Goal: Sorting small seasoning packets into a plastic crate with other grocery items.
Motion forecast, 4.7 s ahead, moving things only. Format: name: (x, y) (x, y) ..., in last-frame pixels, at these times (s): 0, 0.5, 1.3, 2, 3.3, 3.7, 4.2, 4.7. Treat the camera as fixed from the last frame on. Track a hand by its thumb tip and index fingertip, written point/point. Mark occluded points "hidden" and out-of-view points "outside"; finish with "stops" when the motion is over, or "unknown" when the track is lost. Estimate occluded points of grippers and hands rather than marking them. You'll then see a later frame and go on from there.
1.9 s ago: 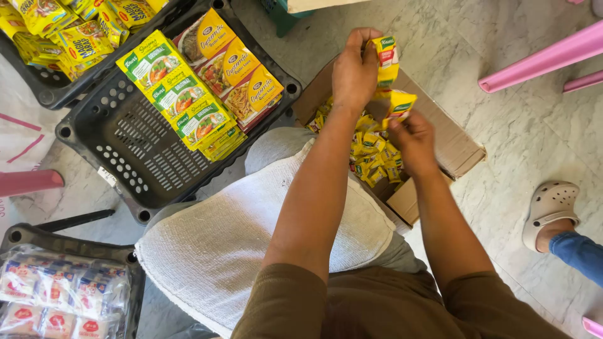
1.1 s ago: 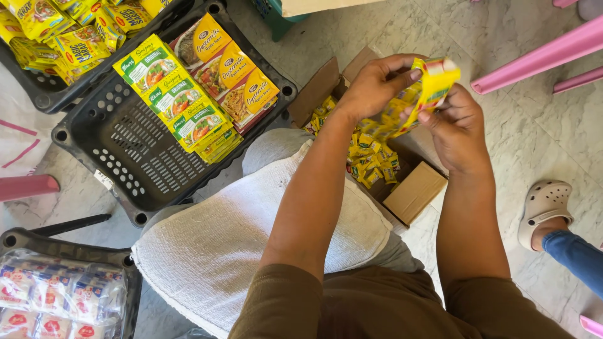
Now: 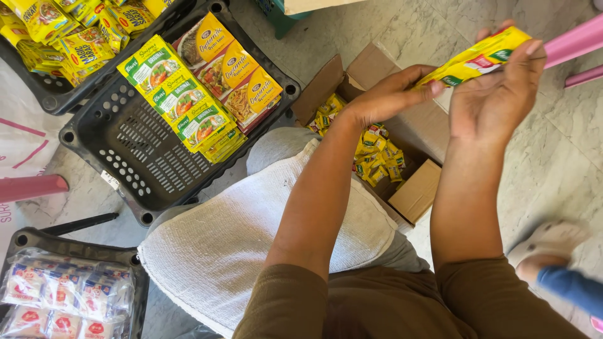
yellow Knorr sachet strip: (476, 61) (504, 68) (416, 84) (423, 62) (102, 162) (142, 171) (149, 168) (120, 156)
left hand: (434, 79)/(442, 75) (438, 109)/(441, 92) (431, 68)/(433, 58) (419, 73)/(414, 40) (51, 147)/(56, 136) (124, 152)/(114, 141) (117, 161)/(99, 163) (138, 164)/(83, 164)
right hand: (537, 47)/(528, 35) (581, 54)/(589, 40) (432, 86)/(436, 59) (437, 71)/(424, 53) (112, 178)/(88, 149) (105, 174)/(85, 149) (117, 167)/(98, 149) (115, 166)/(99, 146)

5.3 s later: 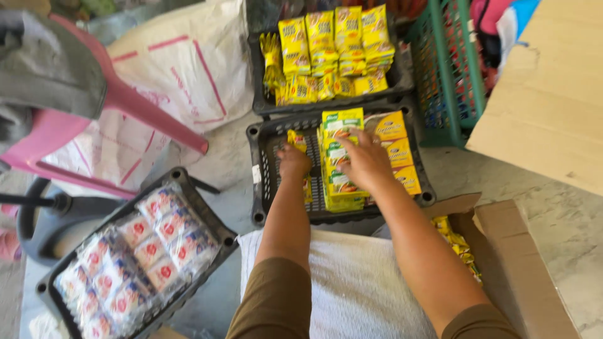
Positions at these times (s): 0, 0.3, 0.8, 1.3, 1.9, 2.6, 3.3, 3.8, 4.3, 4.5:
yellow Knorr sachet strip: (301, 155) (311, 179) (309, 168) (310, 164) (311, 164) (311, 162) (309, 161) (316, 163) stops
left hand: (306, 160)/(282, 142) (319, 168)/(299, 155) (312, 172)/(280, 152) (308, 180)/(305, 161) (312, 161)/(306, 166) (312, 151)/(307, 160) (314, 163)/(300, 160) (314, 169)/(312, 159) (318, 167)/(305, 152) (315, 168)/(301, 149)
right hand: (339, 169)/(338, 138) (343, 183)/(340, 148) (343, 179)/(341, 146) (340, 176)/(339, 142) (340, 176)/(340, 141) (342, 175)/(340, 141) (342, 173)/(342, 138) stops

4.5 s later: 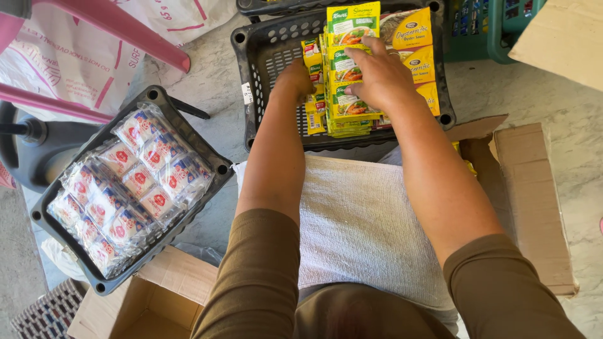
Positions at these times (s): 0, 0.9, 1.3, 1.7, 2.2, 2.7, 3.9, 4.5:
yellow Knorr sachet strip: (316, 88) (329, 84) stops
yellow Knorr sachet strip: hidden hidden hidden (524, 217) outside (564, 191) outside (595, 205)
left hand: (314, 90)/(298, 67) outside (512, 199)/(516, 199) (525, 202)/(537, 196) (568, 209)/(585, 203) (566, 154)/(594, 146) (567, 225)/(582, 216) outside
right hand: (349, 92)/(349, 48) (479, 236)/(486, 226) (455, 230)/(459, 220) (526, 216)/(517, 221) outside (544, 237)/(541, 228) outside outside

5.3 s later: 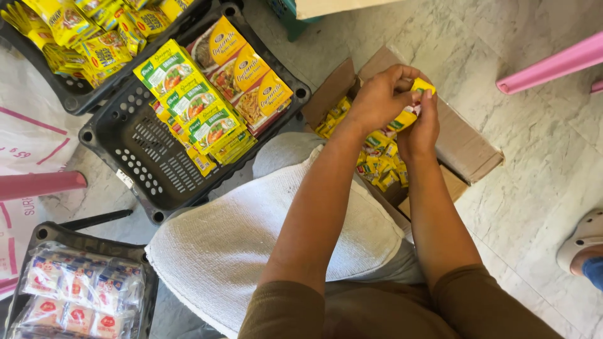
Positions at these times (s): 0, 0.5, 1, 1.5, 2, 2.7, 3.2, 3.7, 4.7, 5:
yellow Knorr sachet strip: (409, 107) (433, 88) (303, 104) (117, 126) (129, 159) (149, 141) (154, 136) (163, 152) (184, 130) (184, 130)
left hand: (419, 94)/(418, 75) (425, 111)/(426, 69) (354, 44)/(357, 19) (70, 118)/(29, 102) (111, 154)/(84, 134) (150, 136)/(119, 116) (157, 135)/(128, 115) (120, 124)/(90, 114) (373, 78)/(369, 61) (373, 76)/(370, 65)
right hand: (431, 90)/(415, 79) (454, 84)/(432, 77) unknown

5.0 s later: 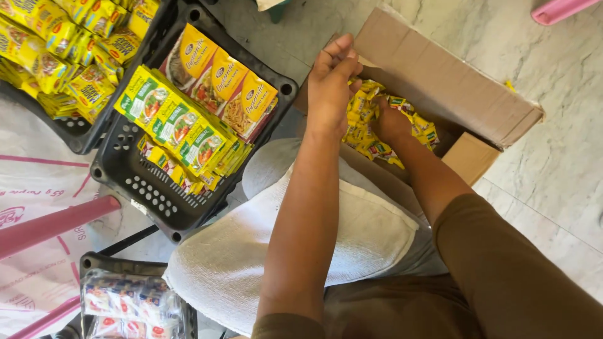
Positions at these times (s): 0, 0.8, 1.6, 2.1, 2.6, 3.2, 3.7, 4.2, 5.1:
yellow Knorr sachet strip: hidden (386, 98) (502, 63) (435, 97) (415, 68) (430, 52) (423, 50) (513, 33) (390, 49)
left hand: (352, 54)/(349, 39) (357, 41)/(357, 27) (386, 116)/(390, 99) (437, 90)/(439, 91) (415, 66)/(416, 40) (420, 60)/(413, 49) (418, 52)/(407, 21) (450, 102)/(445, 80) (409, 47)/(388, 18)
right hand: (370, 125)/(377, 100) (378, 104)/(383, 107) outside/(602, 54) (477, 95)/(460, 105) (413, 92)/(414, 86) (439, 60)/(447, 55) (437, 42)/(447, 17) outside (437, 57)/(413, 17)

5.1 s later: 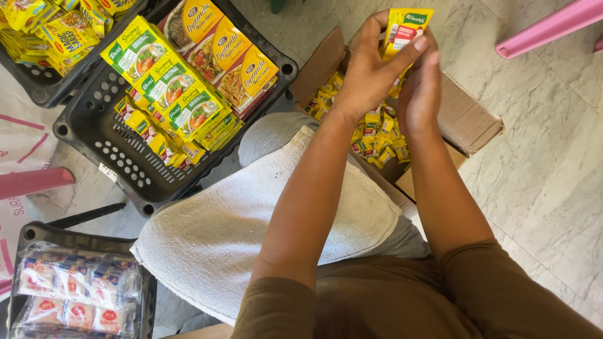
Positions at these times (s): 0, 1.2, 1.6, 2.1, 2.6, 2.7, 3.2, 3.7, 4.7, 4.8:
yellow Knorr sachet strip: (402, 45) outside (96, 168) (122, 167) (125, 169) (128, 170) (127, 168) (115, 167) (143, 151) (143, 151)
right hand: (440, 54)/(421, 24) outside (118, 199)/(114, 177) (143, 205)/(143, 192) (145, 201)/(144, 186) (147, 201)/(147, 184) (145, 200)/(149, 186) (142, 199)/(145, 180) unknown

